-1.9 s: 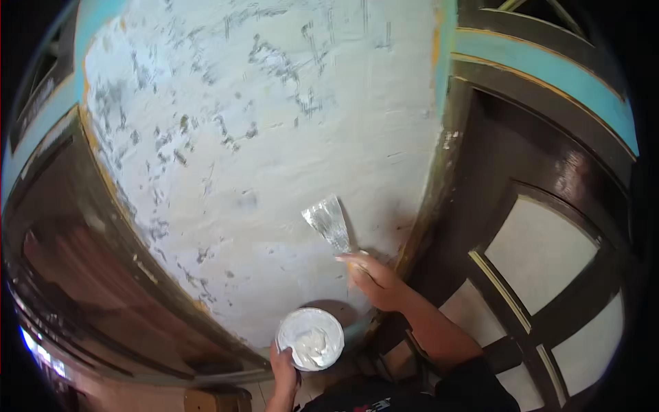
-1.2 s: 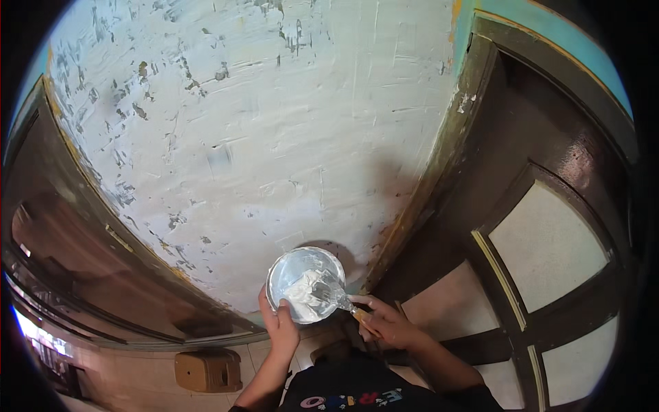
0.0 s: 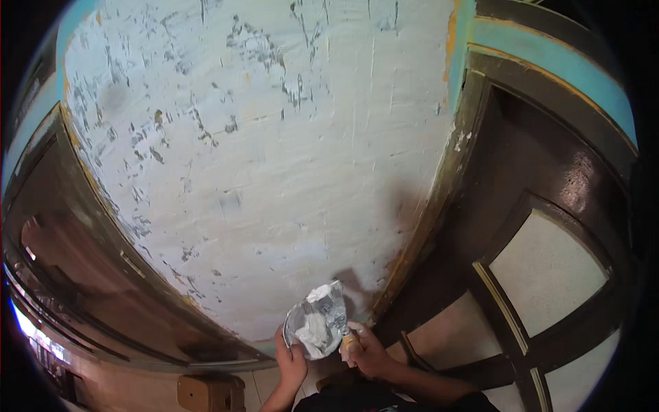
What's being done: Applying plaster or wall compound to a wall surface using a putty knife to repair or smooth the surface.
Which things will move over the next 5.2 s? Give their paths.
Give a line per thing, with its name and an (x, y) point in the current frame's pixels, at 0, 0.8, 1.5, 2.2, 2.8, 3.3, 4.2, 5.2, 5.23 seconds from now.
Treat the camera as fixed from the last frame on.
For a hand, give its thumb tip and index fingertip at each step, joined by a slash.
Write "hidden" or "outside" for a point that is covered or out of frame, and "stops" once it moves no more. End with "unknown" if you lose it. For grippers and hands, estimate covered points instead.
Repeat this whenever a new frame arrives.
putty knife with yellow handle: (338, 320) (330, 121) (313, 131) (329, 91) (322, 120) (323, 156) (319, 208) (304, 137) (305, 141)
left hand: (295, 341)/(287, 324) (288, 348)/(281, 331) (292, 341)/(286, 325) (296, 342)/(288, 333) (295, 338)/(288, 326) (295, 343)/(291, 334) (294, 348)/(291, 340) (296, 343)/(288, 332) (296, 343)/(288, 332)
right hand: (349, 343)/(342, 323) (333, 182)/(317, 175) (315, 188)/(313, 178) (334, 142)/(339, 146) (321, 174)/(336, 182) (320, 204)/(328, 206) (323, 256)/(328, 252) (303, 187)/(311, 188) (303, 191)/(312, 192)

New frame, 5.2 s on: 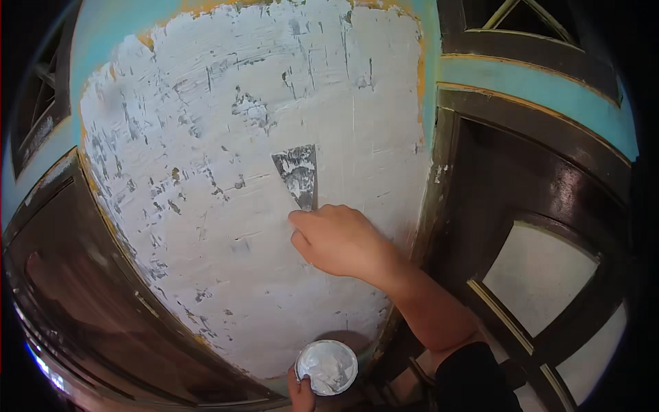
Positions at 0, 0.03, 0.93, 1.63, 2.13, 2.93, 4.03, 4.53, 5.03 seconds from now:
putty knife with yellow handle: (302, 188) (302, 192) (328, 134) (332, 169) (305, 146) (314, 193) (328, 188) (336, 196) (316, 187)
left hand: (306, 376)/(298, 367) (306, 376)/(298, 367) (307, 382)/(308, 379) (310, 382)/(302, 373) (311, 379)/(302, 370) (303, 373)/(293, 363) (307, 382)/(300, 367) (307, 381)/(310, 380) (308, 380)/(301, 366)
right hand: (304, 233)/(311, 233) (304, 236)/(312, 236) (336, 184)/(340, 185) (340, 214)/(347, 220) (310, 197)/(318, 199) (323, 237)/(331, 237) (331, 227)/(338, 232) (347, 245)/(349, 240) (320, 229)/(327, 230)

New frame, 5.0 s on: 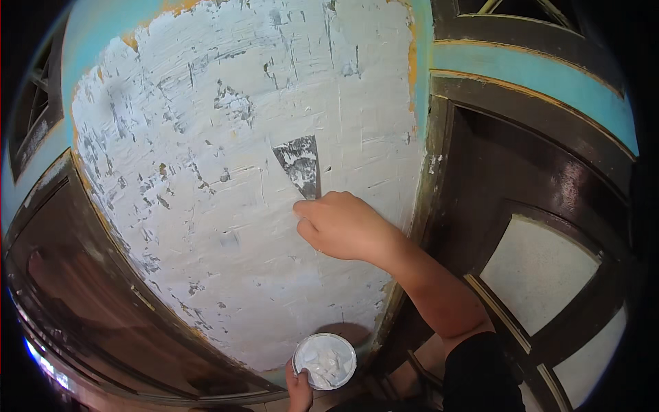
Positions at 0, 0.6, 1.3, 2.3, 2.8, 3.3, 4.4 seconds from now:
putty knife with yellow handle: (304, 178) (321, 243) (343, 218) (319, 168) (313, 218) (309, 254) (325, 218)
left hand: (303, 373)/(297, 358) (299, 371)/(293, 363) (299, 376)/(295, 366) (302, 376)/(296, 362) (296, 379)/(293, 370) (293, 378)/(297, 379) (300, 381)/(294, 367)
right hand: (308, 221)/(316, 221) (336, 285)/(333, 279) (348, 254)/(351, 253) (329, 224)/(333, 219) (322, 270)/(325, 265) (312, 289)/(317, 285) (326, 263)/(328, 259)

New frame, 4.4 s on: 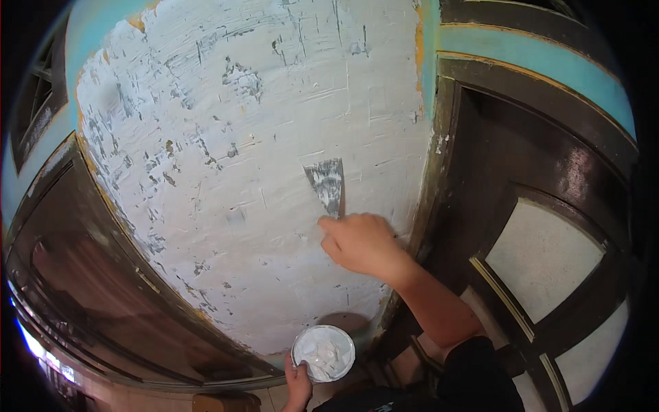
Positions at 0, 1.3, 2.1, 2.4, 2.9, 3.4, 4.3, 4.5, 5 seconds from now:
putty knife with yellow handle: (331, 198) (363, 267) (389, 242) (379, 303) (344, 307) (342, 311) (348, 301) (345, 306) (349, 322)
round tub of white plaster: (323, 353) (331, 363) (342, 359) (337, 357) (324, 355) (316, 358) (307, 354) (299, 349) (299, 344)
left hand: (303, 365)/(297, 351) (314, 377)/(306, 363) (326, 372)/(318, 359) (320, 370)/(312, 358) (308, 370)/(302, 360) (303, 375)/(293, 363) (288, 368)/(278, 352) (283, 365)/(272, 351) (283, 363)/(269, 349)
right hand: (332, 243)/(333, 239) (362, 293)/(364, 291) (388, 267)/(386, 264) (380, 324)/(377, 323) (357, 324)/(354, 305) (358, 320)/(356, 310) (362, 306)/(364, 298) (367, 312)/(364, 301) (369, 329)/(365, 319)

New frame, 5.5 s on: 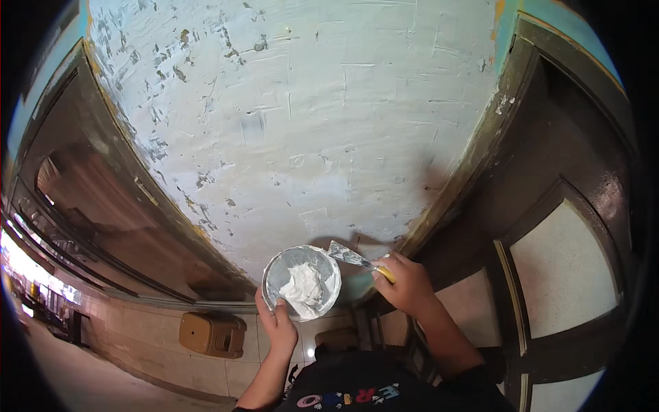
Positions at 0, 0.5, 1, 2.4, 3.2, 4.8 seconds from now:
putty knife with yellow handle: (358, 260) (347, 273) (410, 226) (389, 97) (356, 91) (294, 152)
round tub of white plaster: (301, 283) (325, 294) (316, 296) (316, 303) (313, 301) (293, 309)
left hand: (280, 302)/(268, 282) (300, 304)/(294, 285) (290, 306)/(292, 299) (293, 314)/(291, 305) (293, 314)/(289, 296) (274, 322)/(271, 306)
right hand: (377, 276)/(376, 263) (362, 283)/(360, 268) (423, 245)/(411, 231) (393, 166)/(377, 162) (355, 156)/(344, 155) (293, 196)/(288, 198)

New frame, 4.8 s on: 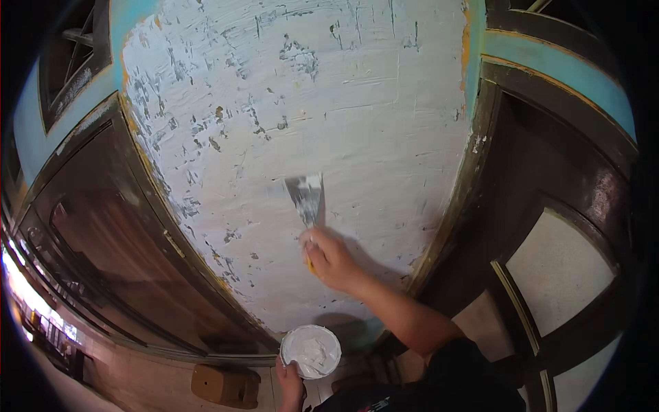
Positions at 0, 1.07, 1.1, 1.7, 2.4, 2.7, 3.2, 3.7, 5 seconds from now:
putty knife with yellow handle: (308, 211) (374, 277) (378, 283) (391, 286) (411, 253) (395, 320) (378, 320) (368, 313) (360, 331)
round tub of white plaster: (311, 352) (329, 346) (330, 346) (334, 349) (344, 352) (340, 352) (333, 356) (330, 355) (342, 335)
left hand: (294, 366)/(290, 352) (310, 355)/(307, 343) (310, 356)/(307, 343) (318, 356)/(312, 344) (325, 359)/(320, 347) (324, 362)/(318, 349) (317, 367)/(311, 354) (312, 366)/(306, 353) (323, 348)/(315, 333)
right hand: (310, 248)/(306, 250) (370, 294)/(369, 295) (370, 299)/(370, 299) (383, 306)/(383, 304) (401, 280)/(403, 278) (388, 332)/(387, 333) (379, 332)/(376, 322) (377, 326)/(373, 316) (375, 335)/(373, 327)

